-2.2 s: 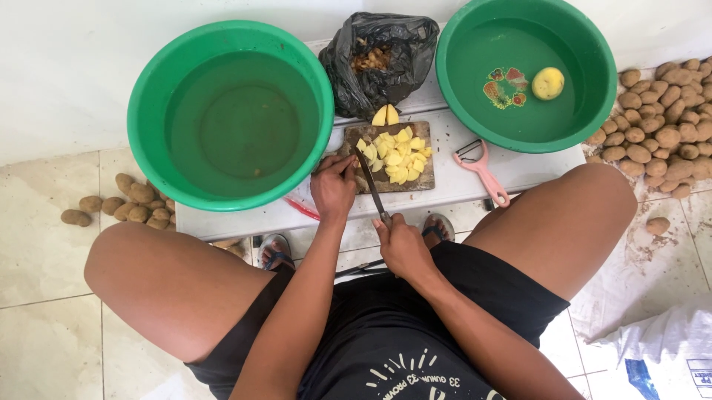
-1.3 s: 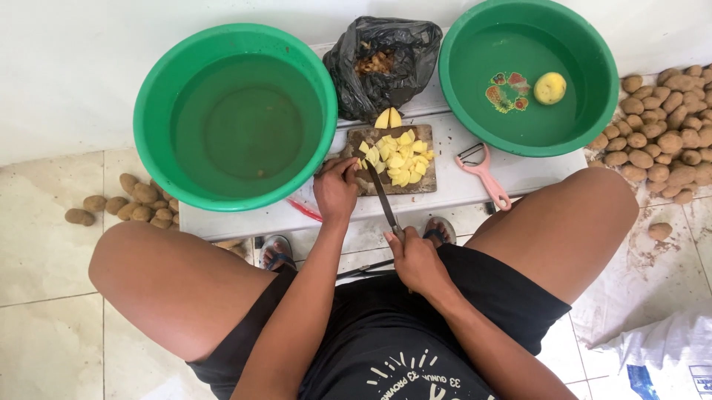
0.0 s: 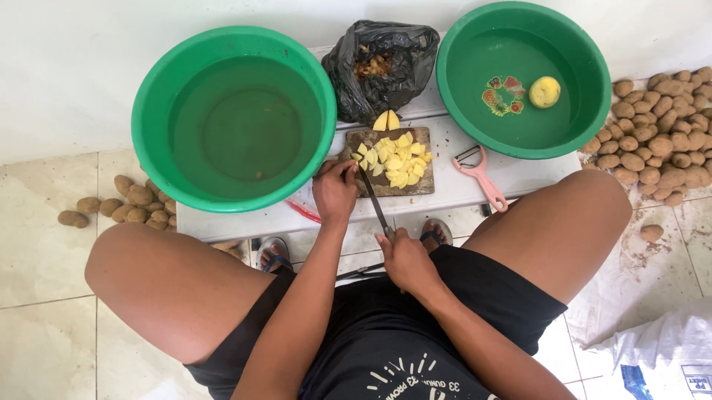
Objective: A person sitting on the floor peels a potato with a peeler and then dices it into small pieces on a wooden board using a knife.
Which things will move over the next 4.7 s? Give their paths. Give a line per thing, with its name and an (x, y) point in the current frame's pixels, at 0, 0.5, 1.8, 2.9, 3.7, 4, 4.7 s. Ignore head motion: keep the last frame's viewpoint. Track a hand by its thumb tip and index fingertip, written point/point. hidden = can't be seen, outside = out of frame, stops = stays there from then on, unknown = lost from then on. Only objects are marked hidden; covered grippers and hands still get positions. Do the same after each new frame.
right hand: (381, 235)/(394, 248) (383, 233)/(394, 243) (378, 226)/(393, 236) (384, 226)/(395, 234) (383, 231)/(395, 243) (386, 227)/(398, 240) (373, 226)/(387, 235)

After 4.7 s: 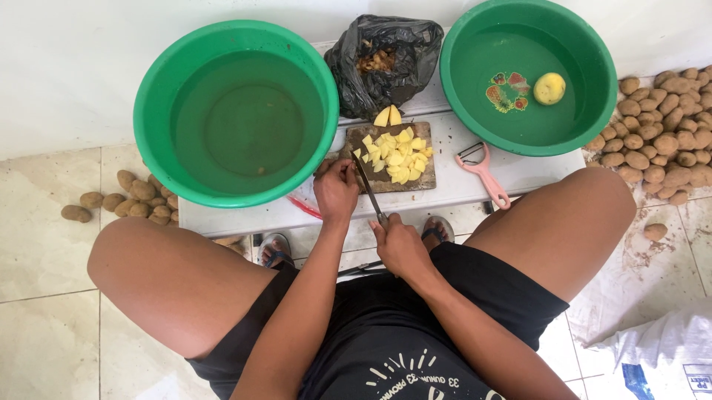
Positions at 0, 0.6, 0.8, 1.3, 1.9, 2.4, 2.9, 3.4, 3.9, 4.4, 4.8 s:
kitchen knife: (373, 198) (384, 205) (377, 203) (373, 199) (376, 205) (378, 209) (371, 201) (388, 209) (397, 212) (412, 219) (358, 202)
left hand: (352, 166)/(352, 164) (351, 167)/(351, 163) (350, 168)/(351, 163) (350, 169)/(352, 165) (352, 171)/(353, 167) (349, 171)/(353, 166) (348, 171)/(351, 167) (356, 171)/(357, 167) (379, 178)/(351, 150) (348, 162)/(343, 150) (332, 171)/(330, 167)
right hand: (373, 224)/(388, 232) (393, 235)/(402, 240) (381, 229)/(394, 234) (375, 227)/(391, 235) (381, 230)/(393, 239) (381, 236)/(395, 247) (372, 227)/(387, 237) (396, 240)/(405, 241) (409, 245)/(417, 230) (416, 252)/(426, 229) (364, 233)/(372, 215)

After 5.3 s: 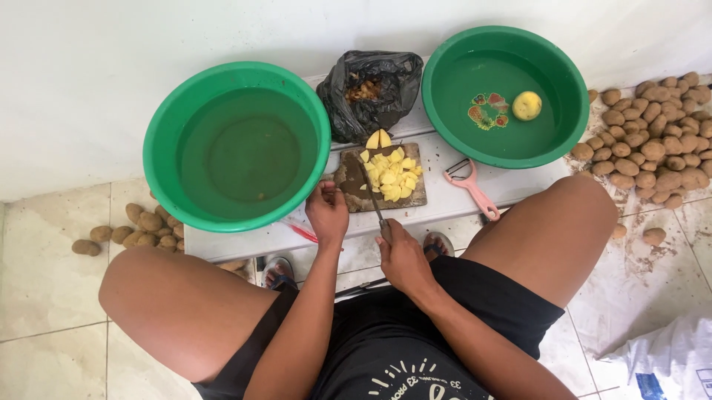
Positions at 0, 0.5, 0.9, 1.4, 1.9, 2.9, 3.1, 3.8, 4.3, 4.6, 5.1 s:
kitchen knife: (376, 207) (416, 196) (420, 196) (416, 197) (412, 198) (407, 197) (402, 198) (393, 218) (374, 219) (388, 218) (418, 217)
peeled potato wedge: (373, 140) (373, 140) hidden hidden hidden (373, 144) (358, 171) (347, 192) (345, 192) (352, 188) (368, 166)
left hand: (339, 193)/(335, 187) (377, 154)/(373, 149) (391, 152)/(386, 134) (383, 146)/(384, 138) (379, 149)/(378, 138) (370, 150)/(367, 135) (361, 178)/(354, 167) (349, 201)/(345, 190) (347, 201)/(344, 192) (353, 197)/(350, 188) (388, 179)/(369, 156)
right hand: (379, 237)/(388, 220) (415, 235)/(422, 221) (421, 234)/(425, 218) (417, 232)/(419, 218) (414, 231)/(416, 218) (410, 230)/(412, 217) (406, 233)/(409, 220) (402, 246)/(411, 233) (384, 249)/(393, 233) (397, 250)/(407, 235) (432, 256)/(435, 231)

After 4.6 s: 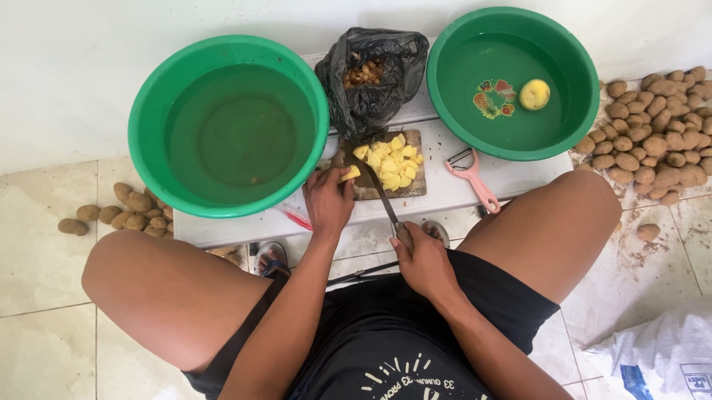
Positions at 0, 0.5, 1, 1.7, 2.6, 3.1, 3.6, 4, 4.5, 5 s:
kitchen knife: (387, 206) (418, 206) (418, 203) (393, 202) (395, 201) (396, 199) (392, 200) (393, 199) (385, 203) (372, 195)
peeled potato wedge: (350, 173) (369, 151) (366, 150) (363, 146) (368, 145) (371, 144) (358, 171) stops
left hand: (351, 182)/(349, 173) (389, 165)/(370, 140) (364, 158)/(366, 149) (364, 157)/(361, 145) (360, 157)/(365, 148) (364, 158)/(368, 146) (357, 183)/(354, 168) (361, 180)/(359, 172) (354, 181)/(354, 167) (358, 176)/(357, 168)
right hand: (396, 239)/(406, 224) (430, 246)/(434, 221) (428, 253)/(438, 229) (406, 238)/(408, 228) (410, 239)/(410, 228) (410, 238)/(412, 227) (403, 237)/(408, 225) (401, 236)/(405, 227) (395, 238)/(398, 230) (377, 225)/(383, 224)

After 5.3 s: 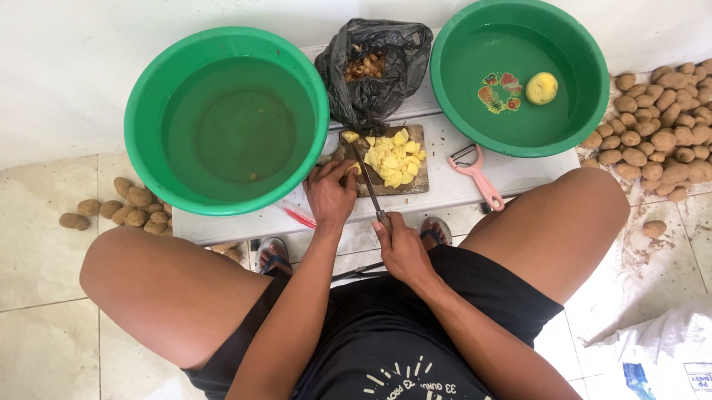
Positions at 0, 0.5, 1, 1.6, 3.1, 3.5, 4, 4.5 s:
kitchen knife: (372, 192) (370, 190) (379, 206) (376, 200) (373, 200) (381, 213) stops
right hand: (377, 222)/(382, 224) (376, 221)/(380, 223) (386, 230)/(389, 234) (388, 228)/(388, 229) (378, 228)/(386, 231) (393, 242)/(394, 246) (393, 236)/(392, 242) (401, 240)/(397, 245)

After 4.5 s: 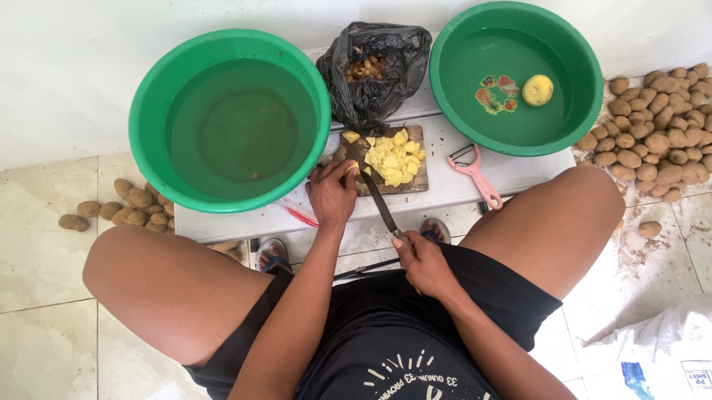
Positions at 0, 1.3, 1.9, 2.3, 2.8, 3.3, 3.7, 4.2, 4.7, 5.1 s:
kitchen knife: (385, 212) (372, 197) (373, 197) (369, 193) (378, 211) (384, 208) (378, 202) (376, 201) (374, 198) (370, 197)
right hand: (400, 240)/(396, 244) (380, 226)/(381, 229) (380, 224)/(383, 227) (375, 219)/(378, 223) (386, 236)/(390, 239) (394, 237)/(395, 238) (387, 227)/(387, 229) (387, 225)/(388, 227) (381, 226)/(383, 230) (376, 225)/(380, 228)

